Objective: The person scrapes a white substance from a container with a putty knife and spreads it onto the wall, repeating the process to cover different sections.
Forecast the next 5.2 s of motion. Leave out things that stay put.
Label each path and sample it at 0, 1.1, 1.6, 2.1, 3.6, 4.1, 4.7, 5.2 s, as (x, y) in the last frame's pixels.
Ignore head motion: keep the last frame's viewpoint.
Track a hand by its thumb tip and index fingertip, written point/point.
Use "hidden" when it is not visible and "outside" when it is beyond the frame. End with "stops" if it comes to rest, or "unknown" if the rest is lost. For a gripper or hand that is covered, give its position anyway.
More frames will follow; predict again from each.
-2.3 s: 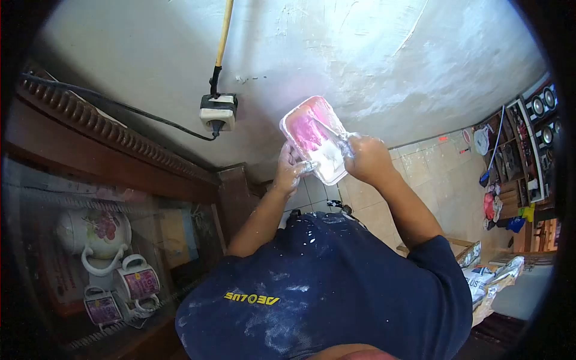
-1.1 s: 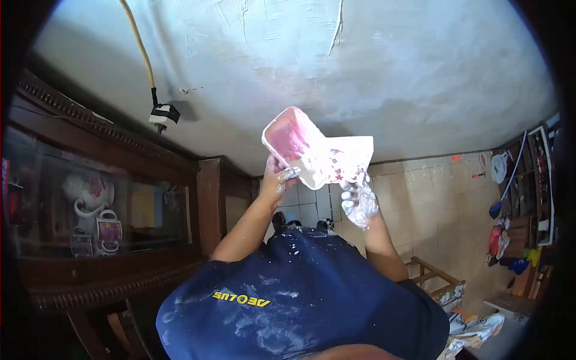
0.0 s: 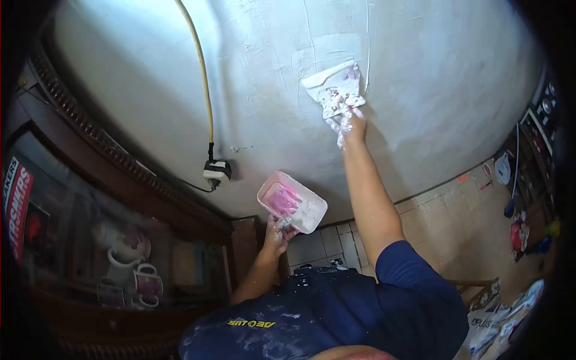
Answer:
pink plastic container: (292, 202) (294, 205) (293, 204) (297, 206) (294, 186) (301, 190) (300, 190) (305, 188)
wide red putty knife coated in white: (336, 89) (369, 55) (339, 143) (331, 138) (325, 175) (348, 184) (341, 203) (343, 220)
left hand: (287, 219)/(283, 209) (286, 220)/(286, 209) (286, 219)/(286, 208) (289, 222)/(289, 210) (291, 206)/(285, 192) (293, 206)/(290, 195) (299, 209)/(295, 196) (299, 203)/(298, 196)
right hand: (341, 102)/(340, 101) (375, 77)/(372, 71) (345, 155)/(342, 151) (340, 146)/(339, 143) (346, 177)/(339, 175) (366, 197)/(354, 185) (359, 198)/(365, 181) (358, 213)/(355, 200)

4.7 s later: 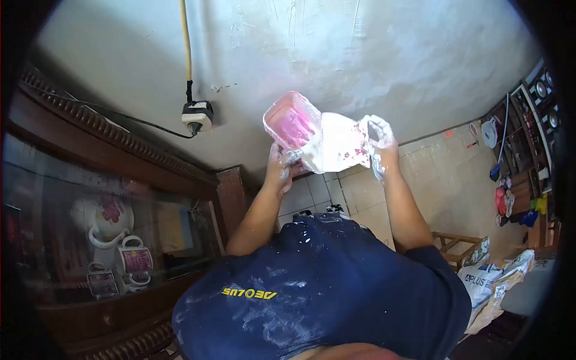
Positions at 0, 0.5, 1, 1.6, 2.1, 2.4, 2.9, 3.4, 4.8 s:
pink plastic container: (296, 129) (301, 127) (309, 126) (317, 130) (336, 129) (337, 130) (332, 134) (314, 137) (307, 139)
wide red putty knife coated in white: (344, 142) (346, 162) (374, 155) (355, 164) (380, 156) (370, 165) (358, 171) (362, 159) (374, 92)
left hand: (296, 150)/(290, 137) (295, 143)/(293, 137) (303, 142)/(290, 126) (306, 141)/(305, 131) (331, 140)/(318, 122) (338, 141)/(320, 122) (331, 146)/(316, 133) (309, 143)/(299, 137) (299, 144)/(293, 140)
right hand: (364, 137)/(370, 119) (362, 154)/(358, 140) (392, 144)/(386, 135) (369, 155)/(368, 144) (388, 139)/(389, 129) (377, 148)/(382, 146) (359, 156)/(359, 156) (372, 149)/(360, 146) (404, 117)/(378, 97)

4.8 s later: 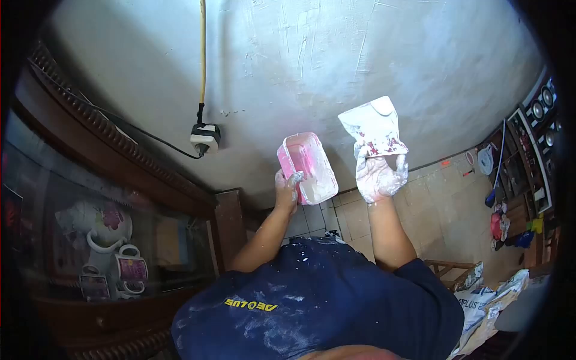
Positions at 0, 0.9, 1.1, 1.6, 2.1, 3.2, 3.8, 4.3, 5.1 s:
pink plastic container: (308, 168) (291, 174) (287, 182) (288, 188) (292, 190) (287, 191) (282, 187) (275, 183) (255, 184)
wide red putty knife coated in white: (373, 128) (350, 72) (359, 85) (348, 100) (340, 95) (322, 77) (317, 87) (349, 10) (371, 107)
left hand: (300, 173)/(294, 168) (281, 183)/(277, 176) (277, 190)/(273, 183) (278, 196)/(276, 189) (280, 198)/(278, 188) (273, 198)/(272, 188) (266, 195)/(267, 186) (258, 191)/(259, 189) (245, 199)/(249, 187)
right hand: (400, 152)/(377, 132) (359, 84)/(360, 82) (367, 95)/(364, 89) (359, 107)/(359, 107) (350, 105)/(350, 103) (339, 88)/(339, 87) (330, 96)/(330, 94) (373, 26)/(366, 23) (387, 119)/(379, 114)

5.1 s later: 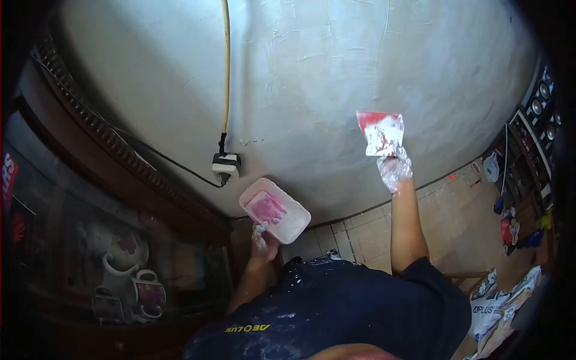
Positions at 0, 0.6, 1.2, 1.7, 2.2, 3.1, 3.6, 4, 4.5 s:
wide red putty knife coated in white: (382, 132) outside (306, 210) (303, 210) (293, 220) (295, 212) (299, 211) (296, 221) (298, 216)
left hand: (265, 225)/(268, 213) (272, 229)/(276, 215) (263, 227)/(262, 208) (269, 227)/(263, 208) (277, 229)/(271, 212) stops
right hand: (396, 143)/(389, 138) (385, 15)/(378, 12) (322, 208)/(319, 201) (307, 219)/(306, 209) (305, 230)/(304, 224) (301, 223)/(301, 215) (307, 225)/(306, 217) (309, 231)/(309, 223) (308, 225)/(308, 219)

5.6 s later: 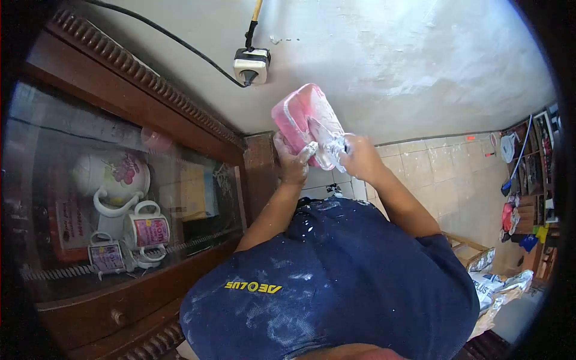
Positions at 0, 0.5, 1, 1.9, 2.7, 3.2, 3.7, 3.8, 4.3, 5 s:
pink plastic container: (308, 124) (309, 125) (304, 124) (301, 120) (324, 126) (323, 129) (328, 132) stops
wide red putty knife coated in white: (326, 140) (328, 135) (352, 135) (344, 138) outside outside (430, 6) outside (433, 3) outside
left hand: (313, 147)/(291, 126) (313, 146)/(291, 126) (307, 143)/(288, 126) (301, 140)/(290, 124) (308, 142)/(314, 128) (310, 147)/(312, 133) (316, 149)/(318, 131) (316, 150)/(319, 132) (312, 148)/(319, 135) (320, 149)/(321, 134)
right hand: (342, 152)/(341, 145) (345, 148)/(343, 142) (372, 150)/(359, 147) (362, 148)/(371, 122) (418, 20)/(413, 15) (431, 17)/(429, 12) (432, 27)/(427, 22) (414, 18)/(411, 18) (437, 27)/(433, 24) outside

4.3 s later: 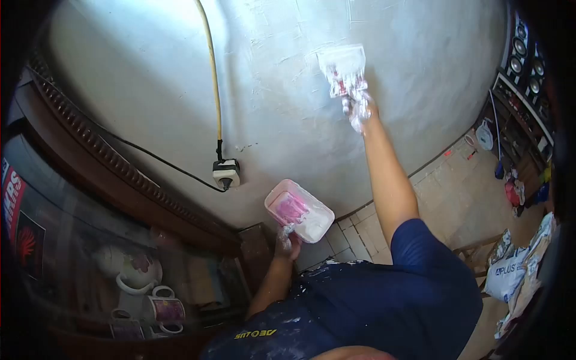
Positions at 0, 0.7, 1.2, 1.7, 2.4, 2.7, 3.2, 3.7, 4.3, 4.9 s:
pink plastic container: (299, 211) (301, 211) (299, 210) (301, 211) (293, 209) (291, 206) (282, 207) (287, 210) (279, 207) (280, 210)
wide red putty knife coated in white: (343, 69) (334, 35) (339, 138) outside (342, 154) (311, 191) (315, 192) (319, 210) (334, 197) (310, 218)
left hand: (290, 227)/(293, 215) (294, 225)/(293, 213) (291, 227)/(292, 215) (290, 227)/(294, 218) (284, 223)/(284, 213) (281, 222)/(281, 210) (277, 219)/(278, 208) (284, 221)/(286, 216) (272, 219)/(272, 209) (275, 219)/(277, 211)
right hand: (352, 89)/(349, 88) (351, 54)/(347, 55) (349, 149)/(348, 152) outside (358, 157)/(354, 152) (336, 193)/(328, 186) (330, 187)/(323, 180) (328, 199)/(322, 199) (351, 190)/(347, 190) (334, 230)/(318, 222)

